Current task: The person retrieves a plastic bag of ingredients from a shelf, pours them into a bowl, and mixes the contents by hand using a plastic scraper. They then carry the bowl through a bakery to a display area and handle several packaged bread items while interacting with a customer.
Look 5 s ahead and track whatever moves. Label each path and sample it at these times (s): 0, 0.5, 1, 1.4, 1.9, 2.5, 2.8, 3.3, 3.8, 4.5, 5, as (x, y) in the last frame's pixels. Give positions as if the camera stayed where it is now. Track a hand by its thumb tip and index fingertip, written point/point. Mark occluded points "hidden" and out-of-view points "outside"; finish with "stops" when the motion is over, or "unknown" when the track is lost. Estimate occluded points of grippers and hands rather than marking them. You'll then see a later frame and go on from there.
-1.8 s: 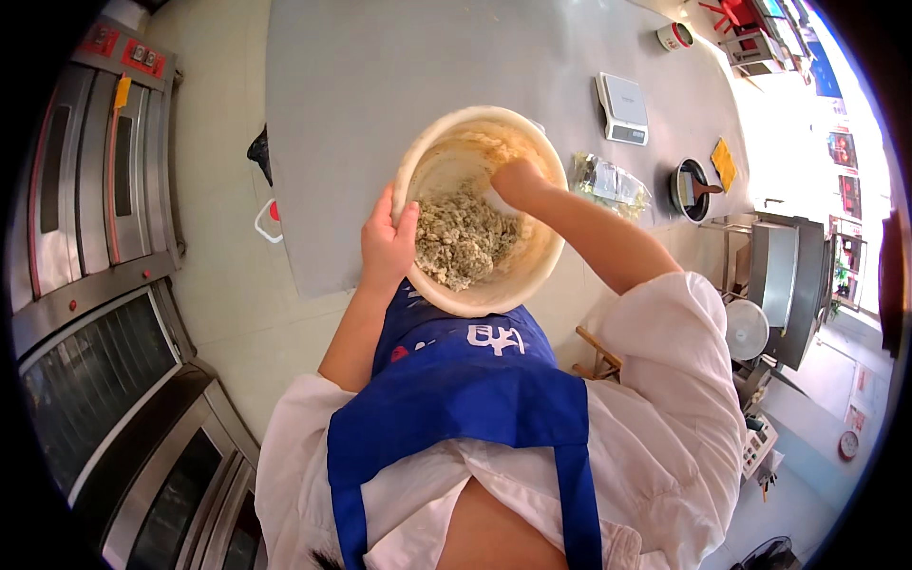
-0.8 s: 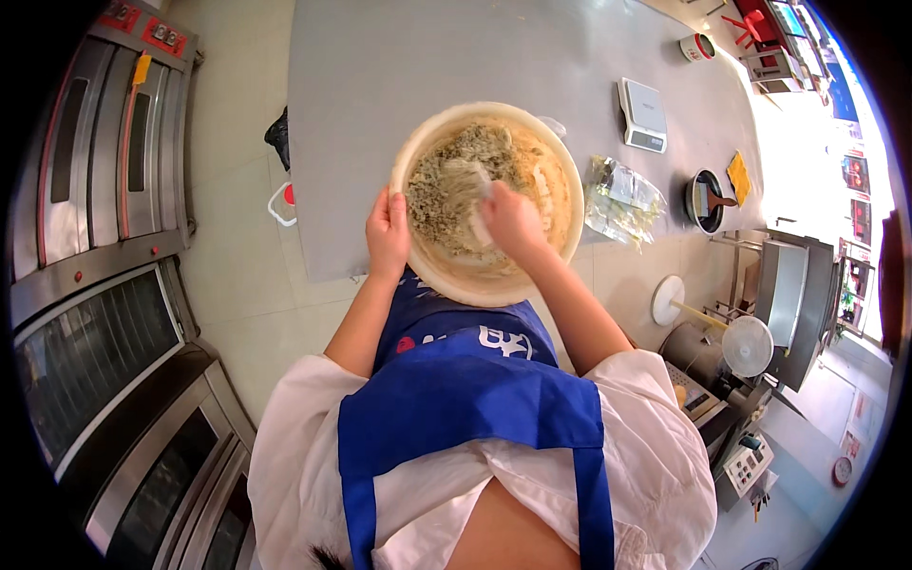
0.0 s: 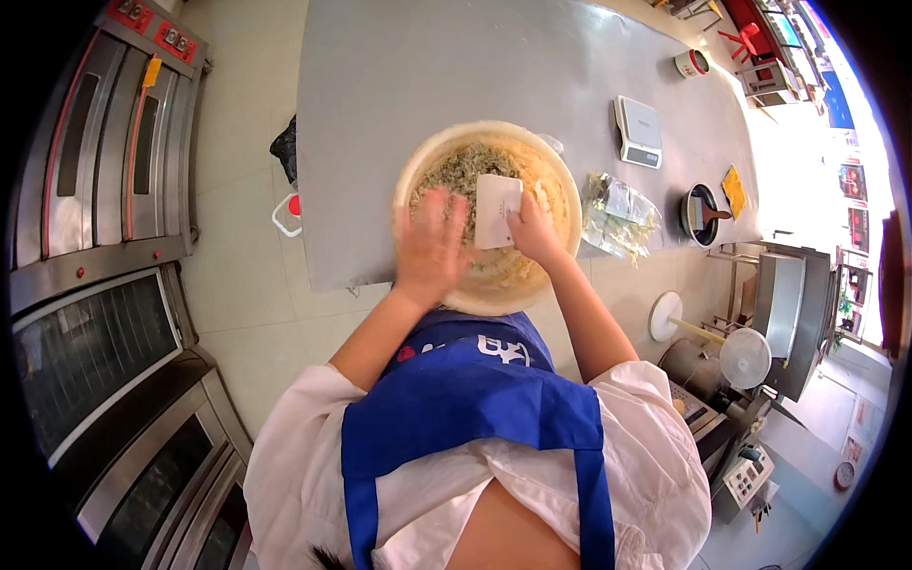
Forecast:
cream plastic mixing bowl with filling: (487, 217) (487, 217) (487, 217) (482, 215) (479, 214) (462, 182) (439, 160) (439, 160) hidden hidden hidden
white plastic dough scraper: (497, 211) (515, 241) (501, 221) (523, 210) (513, 225) (626, 302) (662, 359) (727, 357) (765, 334) (805, 247) (805, 211)
left hand: (473, 251)/(458, 198) (509, 243)/(490, 198) (476, 222)/(486, 219) (487, 263)/(484, 233) (450, 261)/(465, 223) (422, 193)/(398, 167) (599, 289)/(612, 277) (701, 284)/(702, 278) (736, 269)/(735, 265) (737, 187)/(734, 186) (771, 172)/(768, 168)
right hand: (514, 212)/(518, 206) (536, 236)/(532, 231) (524, 214)/(532, 212) (540, 213)/(544, 211) (522, 247)/(529, 248) (637, 314)/(631, 314) (672, 364)/(664, 361) (730, 368)/(728, 365) (767, 344)/(765, 341) (807, 252)/(806, 252) (807, 216)/(806, 215)

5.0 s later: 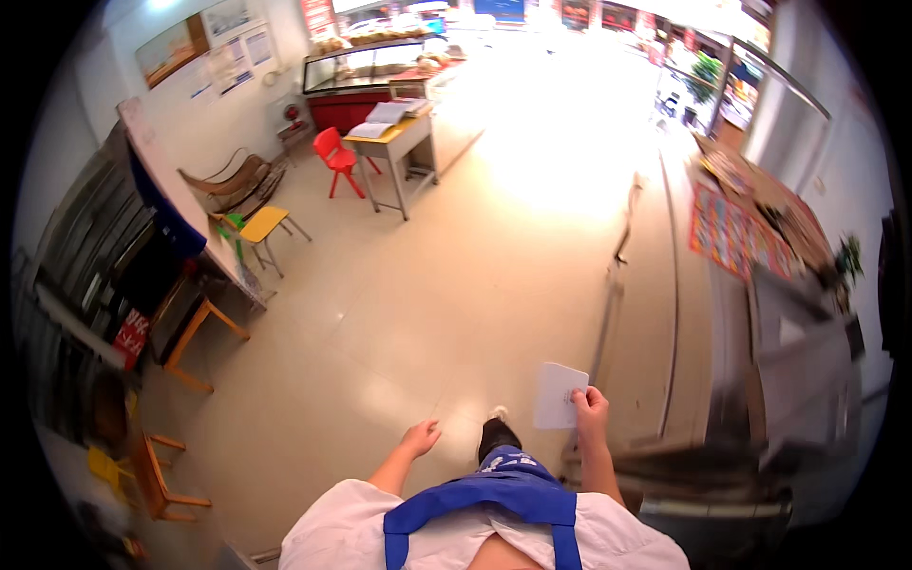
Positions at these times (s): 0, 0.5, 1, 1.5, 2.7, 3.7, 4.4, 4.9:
white plastic dough scraper: (560, 396) (470, 214) (539, 177) (506, 128) (497, 115) (512, 113) (534, 112) (527, 100)
left hand: (440, 431)/(435, 422) (389, 390)/(386, 396) (395, 182)/(393, 188) (425, 204)/(421, 213) (429, 153)/(431, 150) (424, 148)/(422, 147) (460, 116)/(459, 115) (469, 105)/(468, 105)
right hand: (578, 391)/(575, 395) (478, 207)/(478, 212) (549, 174)/(547, 177) (510, 124)/(510, 126) (495, 112)/(497, 114) (512, 109)/(516, 111) (537, 108)/(539, 111) (528, 96)/(531, 99)

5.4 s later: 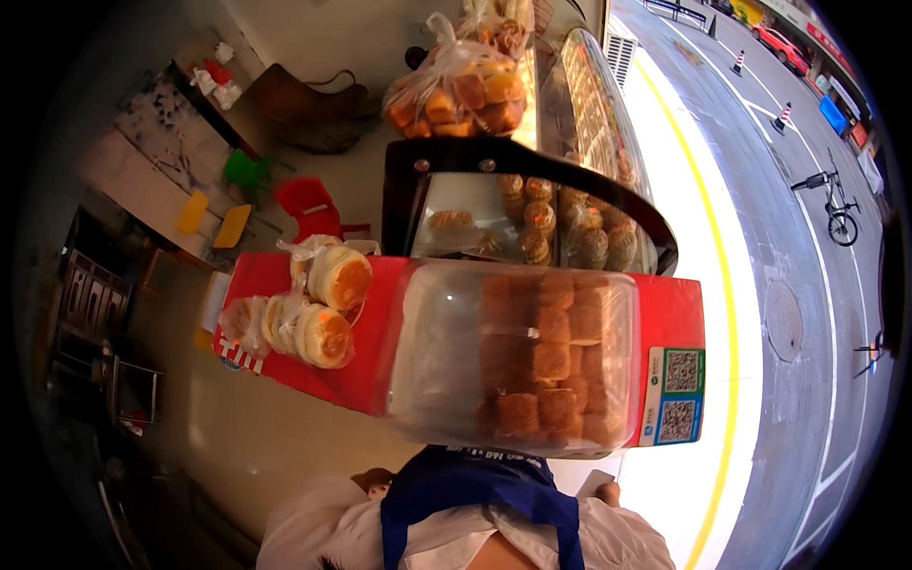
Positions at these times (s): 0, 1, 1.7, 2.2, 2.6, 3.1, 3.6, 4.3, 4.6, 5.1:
white plastic dough scraper: (596, 484) (681, 514) hidden hidden hidden (717, 246) (707, 358) (672, 408) (623, 482) (563, 495)
left hand: (394, 480)/(389, 485) (464, 508)/(460, 507) (690, 443)/(685, 432) unknown
right hand: (599, 489)/(600, 491) (691, 505)/(688, 503) (736, 478)/(733, 473) (770, 396)/(765, 393) (769, 319)/(763, 318) (717, 238)/(718, 244) (706, 355)/(702, 350) (674, 406)/(670, 402) (618, 482)/(615, 475) (556, 496)/(554, 486)

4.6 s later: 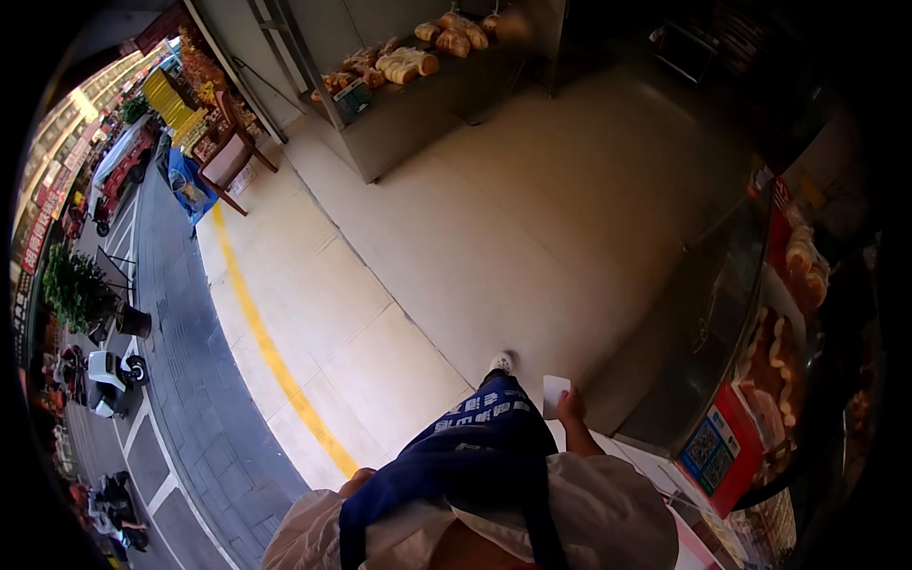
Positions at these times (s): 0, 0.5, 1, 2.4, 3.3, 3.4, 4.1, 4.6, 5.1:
white plastic dough scraper: (556, 396) (587, 340) hidden (428, 62) (458, 87) (460, 86) (468, 81) stops
left hand: (383, 475)/(377, 471) (433, 322)/(427, 316) (418, 286)/(409, 294) (417, 70)/(416, 80) (462, 82)/(466, 85) (464, 80)/(468, 83) (474, 70)/(478, 74) (464, 65)/(467, 68) (468, 64)/(471, 67)
right hand: (566, 392)/(569, 394) (597, 333)/(600, 338) (597, 290)/(603, 292) (431, 53)/(430, 58) (411, 56)/(406, 54) (409, 56)/(404, 53) (401, 56)/(397, 54) stops

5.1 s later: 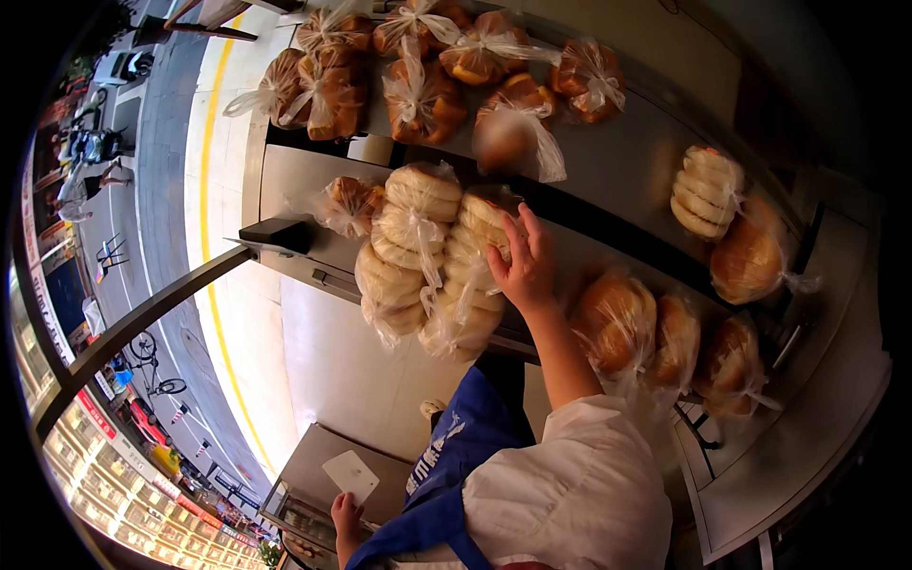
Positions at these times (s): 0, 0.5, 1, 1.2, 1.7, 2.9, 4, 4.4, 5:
white plastic dough scraper: (351, 475) (380, 476) (449, 476) (484, 485) (496, 494) (477, 499) (608, 481) (640, 472) (744, 484)
left hand: (349, 494)/(351, 493) (382, 492)/(386, 490) (457, 485)/(460, 481) (486, 486)/(489, 482) (496, 494)/(499, 491) (471, 506)/(470, 499) (571, 485)/(568, 480) (640, 474)/(640, 470) (746, 485)/(746, 480)
right hand: (498, 244)/(506, 227) (395, 355)/(409, 366) (360, 479)/(369, 480) (377, 512)/(383, 511) (401, 513)/(403, 513) (615, 479)/(615, 490) (639, 548)/(633, 551) (657, 547)/(652, 550) (685, 528)/(685, 531)

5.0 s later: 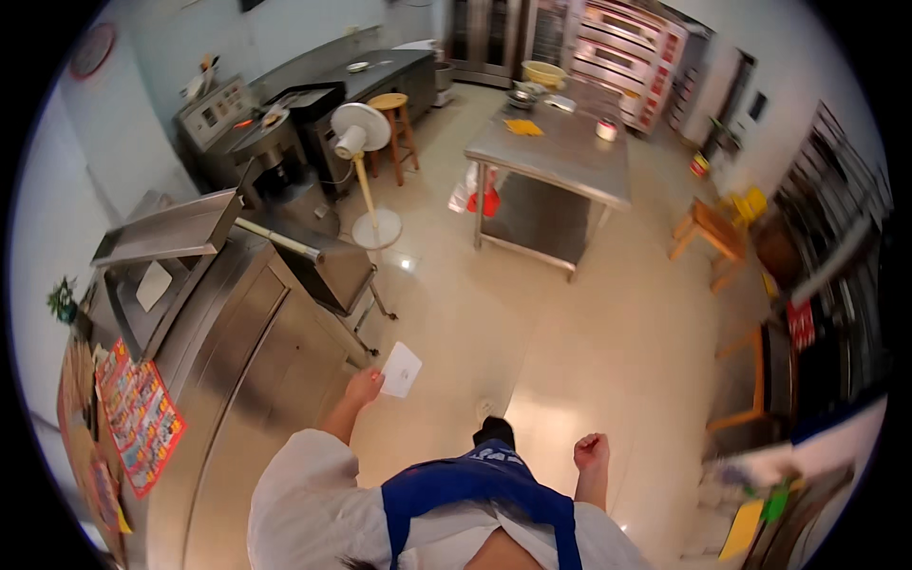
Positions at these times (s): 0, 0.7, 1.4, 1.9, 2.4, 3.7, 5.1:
white plastic dough scraper: (400, 369) (388, 409) (411, 276) (449, 251) (434, 297) (407, 286) (411, 277)
left hand: (380, 378)/(378, 379) (385, 414)/(388, 423) (428, 277)/(429, 283) (477, 251)/(475, 254) (648, 56)/(628, 70) (585, 28)/(576, 48) (568, 20)/(561, 42)
right hand: (596, 432)/(597, 437) (466, 225)/(463, 230) (340, 43)/(335, 48) (444, 245)/(445, 256) (438, 286)/(431, 290) (409, 279)/(404, 281) (414, 272)/(409, 272)

